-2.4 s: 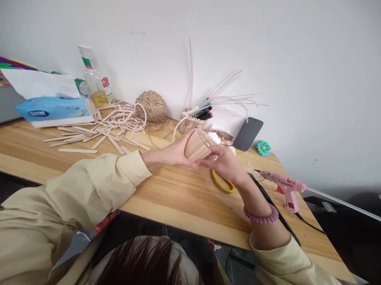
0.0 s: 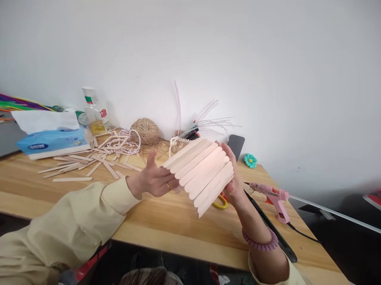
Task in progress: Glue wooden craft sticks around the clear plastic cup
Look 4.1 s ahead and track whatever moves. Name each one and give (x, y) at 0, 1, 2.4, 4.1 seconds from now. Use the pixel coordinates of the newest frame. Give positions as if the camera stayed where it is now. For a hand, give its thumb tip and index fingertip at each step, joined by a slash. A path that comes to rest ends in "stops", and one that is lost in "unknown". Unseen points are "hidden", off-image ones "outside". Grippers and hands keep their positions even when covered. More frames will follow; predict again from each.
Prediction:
clear plastic cup covered with wooden craft sticks: (201, 174) (203, 163) (202, 160) (197, 159)
left hand: (176, 181)/(176, 182) (182, 178)/(187, 183) (184, 170)/(184, 168) (190, 193)/(181, 139)
right hand: (228, 187)/(222, 143) (223, 164)/(201, 152) (222, 157)/(198, 151) (211, 160)/(187, 165)

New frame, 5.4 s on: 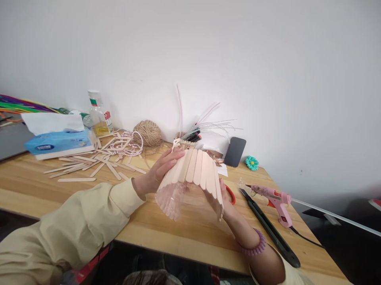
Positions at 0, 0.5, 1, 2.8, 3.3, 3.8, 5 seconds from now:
clear plastic cup covered with wooden craft sticks: hidden hidden (196, 162) (197, 181) (199, 186) (199, 186) (197, 180)
pink hot glue gun: (274, 198) (274, 198) (274, 198) (258, 212) (247, 206) (246, 206) (238, 218)

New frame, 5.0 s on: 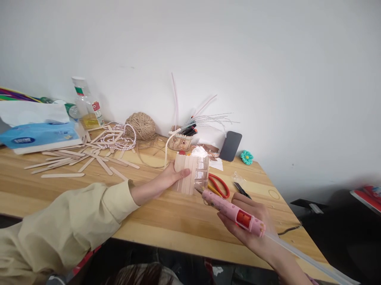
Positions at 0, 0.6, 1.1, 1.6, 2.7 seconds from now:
pink hot glue gun: (232, 212) (234, 203) (231, 212) (251, 203) hidden
right hand: (220, 209)/(206, 195) (221, 201)/(211, 196) (220, 207)/(206, 192) (232, 198)/(221, 187) unknown

